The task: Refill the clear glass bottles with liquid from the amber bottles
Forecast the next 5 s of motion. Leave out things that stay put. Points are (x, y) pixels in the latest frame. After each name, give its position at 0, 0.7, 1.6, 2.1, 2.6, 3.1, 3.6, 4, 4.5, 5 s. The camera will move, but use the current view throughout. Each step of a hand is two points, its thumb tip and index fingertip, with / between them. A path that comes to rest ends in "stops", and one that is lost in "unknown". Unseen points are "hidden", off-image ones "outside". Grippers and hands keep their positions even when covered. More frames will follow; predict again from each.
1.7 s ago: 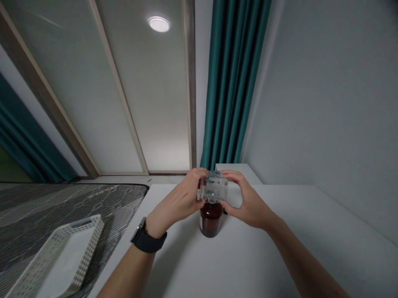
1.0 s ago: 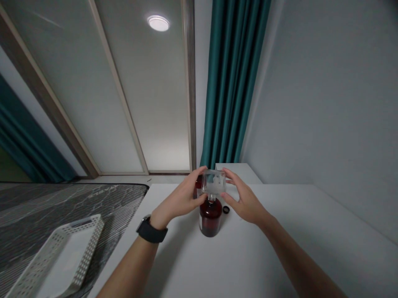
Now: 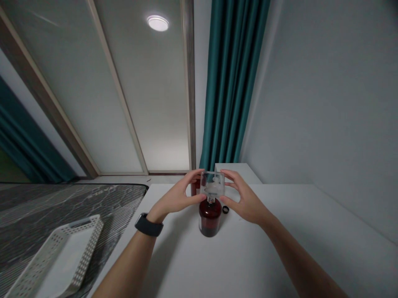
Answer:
left hand: (206, 196)/(205, 170) (207, 202)/(206, 171) (207, 203)/(207, 172) (205, 194)/(207, 173) (204, 196)/(204, 170) (202, 197)/(206, 171) (202, 197)/(208, 175) (201, 196)/(209, 178) (201, 195)/(209, 181) (199, 194)/(214, 179)
right hand: (219, 197)/(220, 172) (221, 200)/(219, 175) (221, 202)/(218, 175) (219, 193)/(218, 170) (219, 195)/(218, 171) (221, 195)/(216, 171) (222, 199)/(216, 176) (223, 200)/(216, 180) stops

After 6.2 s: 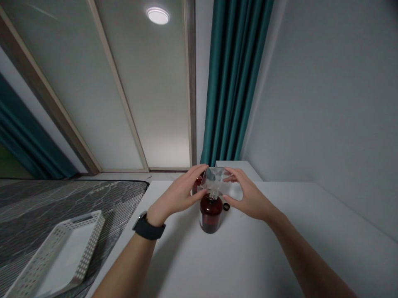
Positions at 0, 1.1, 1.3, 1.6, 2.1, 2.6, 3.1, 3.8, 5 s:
clear square glass bottle: (213, 181) (208, 179) (198, 183) (181, 203) (179, 222) (184, 216) (183, 212) (179, 211) (179, 211)
small black bottle cap: (226, 207) (226, 207) (226, 207) (226, 207) (226, 207) (226, 207) (227, 207) (222, 190) (212, 197)
left hand: (205, 190)/(211, 167) (207, 193)/(203, 169) (196, 194)/(192, 172) (180, 209)/(177, 190) (181, 227)/(180, 206) (180, 220)/(178, 203) (181, 218)/(176, 194) (193, 233)/(200, 216) (203, 191)/(205, 191)
right hand: (224, 195)/(222, 169) (227, 178)/(221, 171) (223, 188)/(218, 176) (213, 217)/(210, 182) (214, 222)/(211, 182) (229, 209)/(222, 195) (228, 210)/(223, 204) (224, 193)/(216, 188) (214, 202)/(213, 200)

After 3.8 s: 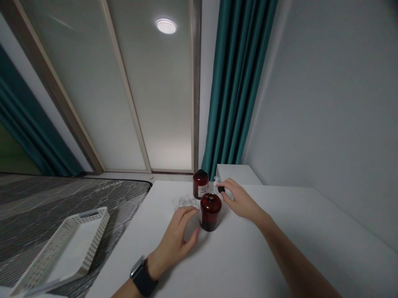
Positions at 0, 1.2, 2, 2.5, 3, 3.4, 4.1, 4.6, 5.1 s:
small black bottle cap: (221, 189) (211, 195) stops
left hand: (194, 228)/(200, 212) (204, 190)/(205, 190) (209, 199)/(217, 198) (205, 197)/(214, 200) (203, 194)/(213, 197) (205, 195)/(212, 197) (203, 195)/(203, 198) (201, 194)/(202, 196) (215, 198)/(213, 196)
right hand: (223, 192)/(215, 188) (214, 200)/(212, 198) (218, 198)/(211, 190) (219, 193)/(211, 183) (218, 193)/(211, 184) (217, 197)/(208, 185) (216, 199)/(207, 183) (217, 200)/(208, 183) (216, 215)/(211, 184)

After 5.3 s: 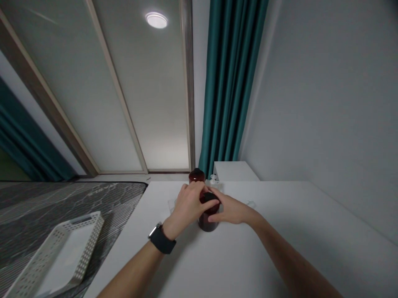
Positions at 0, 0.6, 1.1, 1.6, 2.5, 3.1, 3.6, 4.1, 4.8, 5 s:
clear square glass bottle: (173, 206) (173, 206) (173, 206) (173, 206) (173, 206) (173, 206) (173, 206) (173, 206) (197, 221) (197, 223)
amber bottle: (209, 213) (210, 216) (212, 211) (210, 211) (213, 214) (213, 209) (214, 214) (213, 213) (211, 204) (211, 202)
small black bottle cap: (208, 196) (208, 199) (206, 198) (205, 201) (207, 204) (213, 194) (216, 199) (215, 197) (212, 189) (211, 187)
left hand: (215, 199)/(206, 196) (213, 201)/(207, 201) (212, 200)/(202, 202) (213, 206)/(204, 205) (215, 208)/(203, 209) (210, 208)/(211, 195) (209, 200)/(219, 196) (184, 202)/(181, 189) (192, 231)/(192, 212) (193, 233)/(194, 214)
right hand: (209, 222)/(203, 187) (210, 225)/(206, 203) (206, 224)/(208, 201) (208, 226)/(205, 201) (212, 230)/(207, 203) (215, 219)/(208, 196) (222, 217)/(209, 192) (217, 215)/(208, 185) (210, 204)/(210, 178) (209, 203)/(211, 177)

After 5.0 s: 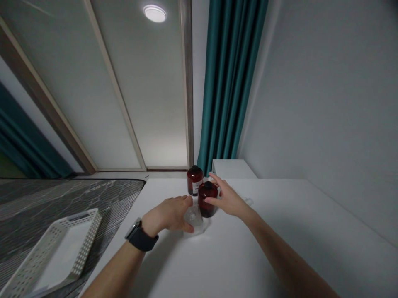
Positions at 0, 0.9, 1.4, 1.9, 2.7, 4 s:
clear square glass bottle: (193, 219) (196, 225) (197, 227) (200, 228) (200, 229) (203, 231)
white pump top with tube: (248, 201) (248, 201) (248, 201) (248, 201) (251, 207) (221, 229)
left hand: (190, 230)/(192, 211) (193, 235)/(193, 213) (193, 236)/(195, 215) (195, 235)/(198, 216) (195, 235)/(197, 216) (205, 244)/(206, 215)
right hand: (206, 200)/(209, 174) (204, 196)/(207, 175) (217, 192)/(216, 179) (253, 209)/(244, 199) (246, 208)/(244, 203) (221, 228)/(218, 220)

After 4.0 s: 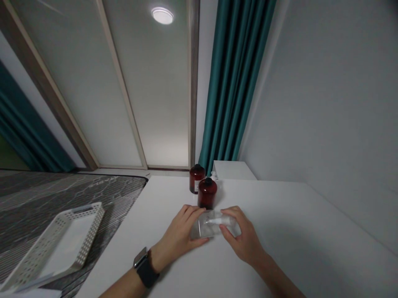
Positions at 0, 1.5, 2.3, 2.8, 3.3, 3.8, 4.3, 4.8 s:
clear square glass bottle: (205, 225) (206, 231) stops
white pump top with tube: (224, 221) (204, 223) stops
left hand: (207, 238)/(208, 211) (205, 229)/(208, 216) (204, 229)/(208, 219) (204, 228)/(208, 221) (206, 233)/(210, 223) (206, 231)/(210, 222) (203, 226)/(209, 224) (204, 227)/(208, 225)
right hand: (223, 223)/(220, 215) (208, 248)/(213, 203) stops

